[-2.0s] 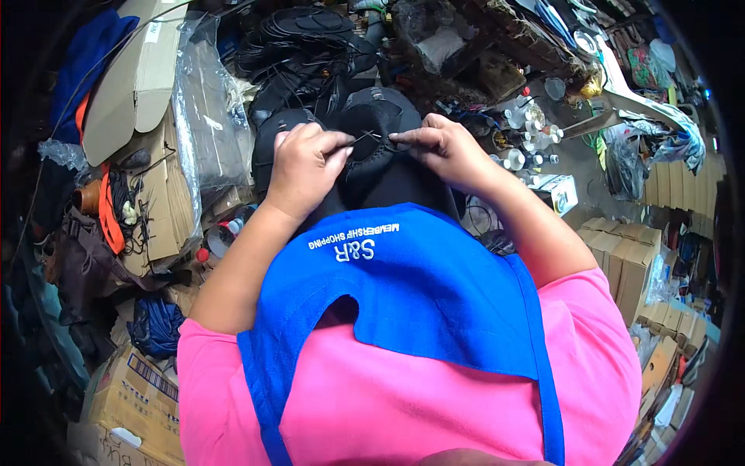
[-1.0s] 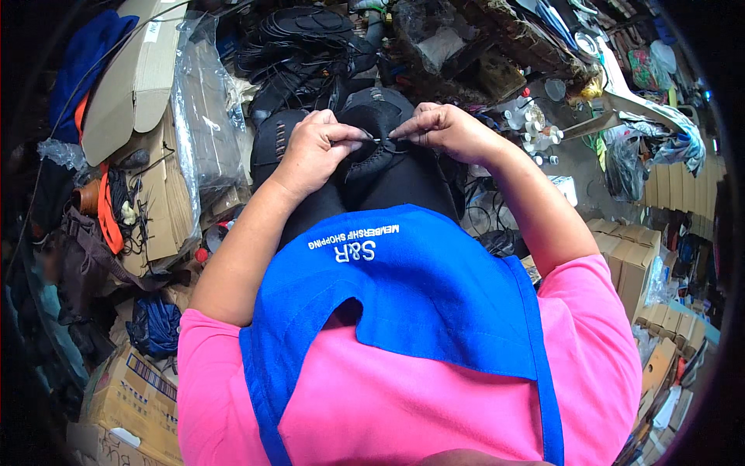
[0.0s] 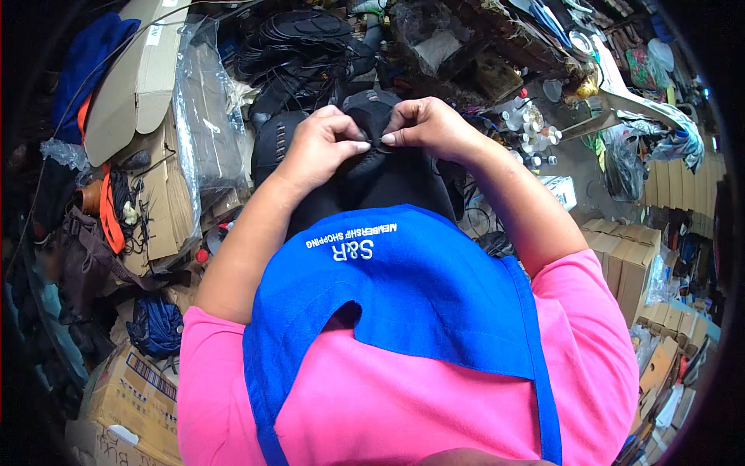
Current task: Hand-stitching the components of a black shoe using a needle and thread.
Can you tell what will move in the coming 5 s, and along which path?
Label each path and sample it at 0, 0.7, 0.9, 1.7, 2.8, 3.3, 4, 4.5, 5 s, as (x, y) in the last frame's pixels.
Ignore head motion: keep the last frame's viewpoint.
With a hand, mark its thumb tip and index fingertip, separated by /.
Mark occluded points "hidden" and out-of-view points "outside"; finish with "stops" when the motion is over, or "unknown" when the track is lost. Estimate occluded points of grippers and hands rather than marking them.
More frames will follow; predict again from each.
black thread: hidden (410, 124) hidden hidden hidden hidden (381, 135) (336, 133) (332, 115)
metal sewing needle: hidden hidden hidden hidden (390, 126) (383, 137) (363, 111) (333, 101) (290, 91)
left hand: (359, 147)/(355, 142) (361, 140)/(361, 134) (356, 144)/(356, 137) (310, 108)/(335, 123) (368, 134)/(374, 110) (367, 141)/(379, 128) (359, 123)/(365, 95) (271, 127)/(267, 142) (268, 72)/(290, 89)
right hand: (389, 141)/(395, 138) (433, 98)/(436, 89) (408, 130)/(406, 123) (395, 71)/(383, 85) (413, 126)/(405, 116) (404, 144)/(394, 136) (393, 141)/(390, 135) (411, 112)/(419, 106) (397, 114)/(404, 100)

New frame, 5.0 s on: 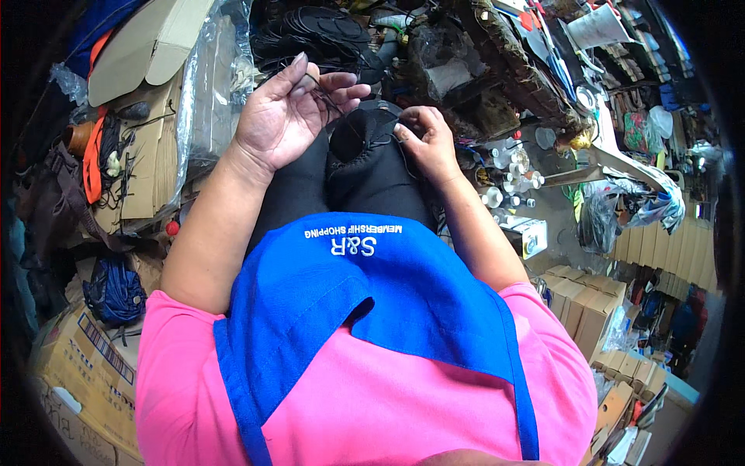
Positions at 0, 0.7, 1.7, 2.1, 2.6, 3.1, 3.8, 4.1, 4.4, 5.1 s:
black shoe upper: (353, 142) (353, 142) (358, 148) stops
black thread: (340, 114) (355, 131) (400, 140) (403, 152) (407, 165) (410, 176) (397, 161) (390, 153) stops
metal sewing needle: (312, 79) hidden hidden hidden hidden (358, 147) (347, 143) (366, 139) (367, 139) (371, 141)
metal sewing needle: hidden hidden hidden (395, 145) (393, 144) (392, 144) (372, 137) (381, 143) (381, 143) (368, 142)
left hand: (295, 56)/(313, 78) (312, 47)/(302, 79) (382, 136)/(376, 123) (371, 134)/(382, 129) (375, 133)/(384, 129) (372, 139)/(389, 130) (322, 146)/(337, 135) (340, 141)/(354, 131) (338, 140)/(353, 131) (343, 144)/(358, 135)
right hand: (397, 129)/(407, 117) (472, 114)/(455, 125) (424, 161)/(434, 169) (412, 156)/(402, 144) (405, 149)/(400, 138) (405, 147)/(395, 141) (399, 165)/(388, 147) (410, 153)/(391, 141) (415, 151)/(391, 142) (407, 151)/(390, 141)

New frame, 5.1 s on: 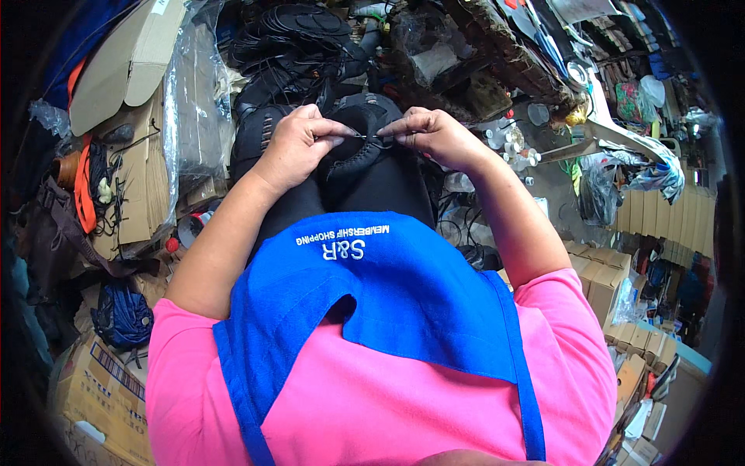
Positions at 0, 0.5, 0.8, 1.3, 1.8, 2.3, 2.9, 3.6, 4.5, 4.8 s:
black thread: (382, 144) (374, 141) (376, 138) (380, 132) (393, 124) (356, 132) (354, 136) hidden hidden hidden
metal sewing needle: (362, 136) (378, 136) hidden hidden hidden hidden hidden (382, 124) (374, 138) hidden
left hand: (334, 142)/(348, 131) (340, 145)/(350, 129) (357, 142)/(358, 133) (341, 135)/(340, 129) (346, 134)/(347, 132) (242, 151)/(249, 144) (226, 162)/(225, 151) (351, 135)/(362, 106) (358, 144)/(375, 130) (354, 143)/(370, 127)
right hand: (400, 143)/(381, 134) (389, 146)/(377, 131) (377, 140)/(376, 133) (393, 152)/(398, 146) (412, 118)/(414, 107) (454, 134)/(454, 130) (431, 154)/(424, 138) (406, 129)/(399, 118) (398, 149)/(384, 142) (392, 143)/(386, 140)

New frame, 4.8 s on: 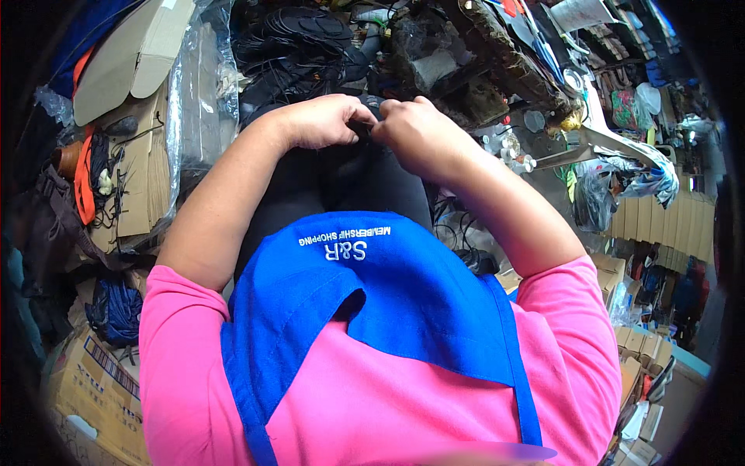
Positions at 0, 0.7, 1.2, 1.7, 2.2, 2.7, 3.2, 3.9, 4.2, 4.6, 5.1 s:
black thread: hidden (378, 127) (367, 138) (364, 134) (365, 136) (381, 146) hidden hidden hidden hidden hidden
metal sewing needle: hidden (401, 119) hidden hidden hidden (433, 129) hidden hidden hidden hidden hidden
left hand: (357, 143)/(373, 129) (334, 144)/(333, 138) (294, 137)/(276, 147) (257, 68)/(265, 93) (355, 184)/(355, 162) (189, 91)/(180, 72) (365, 130)/(369, 121) (362, 136)/(379, 127) (365, 135)/(381, 126) (371, 133)/(382, 125) (366, 139)/(384, 126)
right hand: (394, 144)/(388, 141) (410, 108)/(411, 118) (451, 103)/(444, 131) (465, 125)/(453, 148) (388, 148)/(401, 145) (444, 143)/(439, 137) (398, 146)/(388, 135) (394, 148)/(392, 138) (396, 145)/(393, 133) (398, 144)/(391, 135) (387, 148)/(382, 143)

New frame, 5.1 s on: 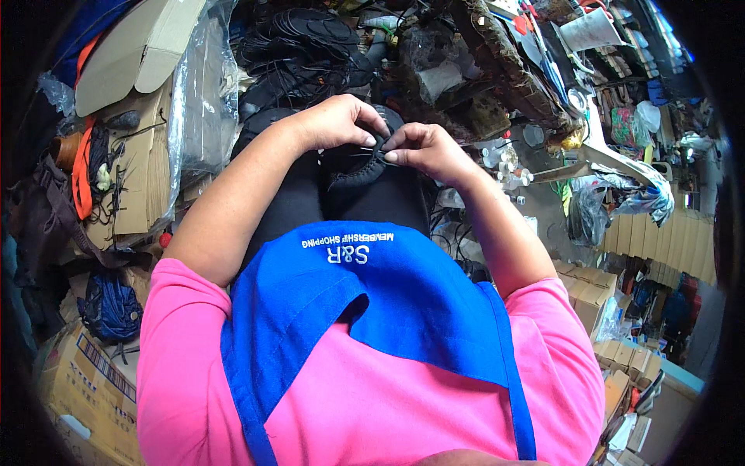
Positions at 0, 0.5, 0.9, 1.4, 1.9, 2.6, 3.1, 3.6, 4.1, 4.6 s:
black thread: hidden (261, 143) (262, 142) hidden hidden hidden hidden (381, 155) (384, 155) (385, 135)
metal sewing needle: (361, 154) (353, 154) (359, 151) (368, 149) (370, 150) hidden hidden (383, 146) (396, 142) hidden
metal sewing needle: hidden (367, 145) (371, 145) (380, 150) (381, 151) (382, 151) (370, 150) (358, 149) hidden hidden
left hand: (368, 149)/(386, 137) (325, 169)/(341, 153) (318, 170)/(339, 159) (342, 150)/(356, 141) (344, 153)/(357, 146) (353, 153)/(368, 143) (361, 152)/(365, 141) (343, 152)/(338, 150) (356, 148)/(359, 143) (354, 148)/(355, 144)
right hand: (389, 159)/(383, 154) (397, 173)/(386, 154) (398, 175)/(385, 153) (402, 156)/(388, 149) (402, 155)/(388, 149) (404, 163)/(389, 150) (388, 154)/(385, 144) (394, 149)/(402, 148) (401, 162)/(402, 159) (405, 141)/(409, 131)

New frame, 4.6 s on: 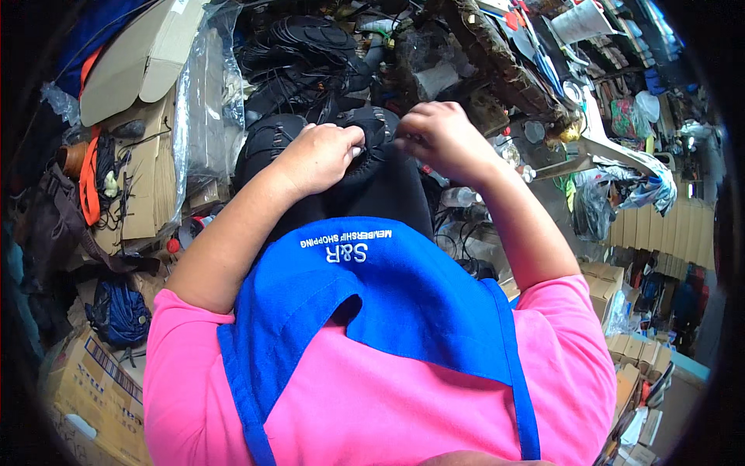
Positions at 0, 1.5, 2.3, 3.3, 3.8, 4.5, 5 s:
black shoe upper: (368, 151) (346, 155) (346, 155) (358, 157) (359, 162) (349, 152) (349, 152)
black thread: (384, 135) (366, 145) (374, 150) hidden hidden (370, 143) (361, 139)
metal sewing needle: hidden hidden hidden (374, 149) (362, 148) (344, 147) hidden
left hand: (354, 149)/(355, 146) (231, 132)/(236, 138) (58, 198)/(49, 188) (363, 148)/(368, 141) (356, 158)/(375, 145) (330, 157)/(329, 149) (287, 107)/(289, 96)
right hand: (404, 141)/(407, 131) (463, 94)/(453, 99) (531, 197)/(529, 185) (388, 156)/(385, 144) (398, 155)/(392, 153) (385, 149)/(390, 135) (477, 108)/(468, 120)

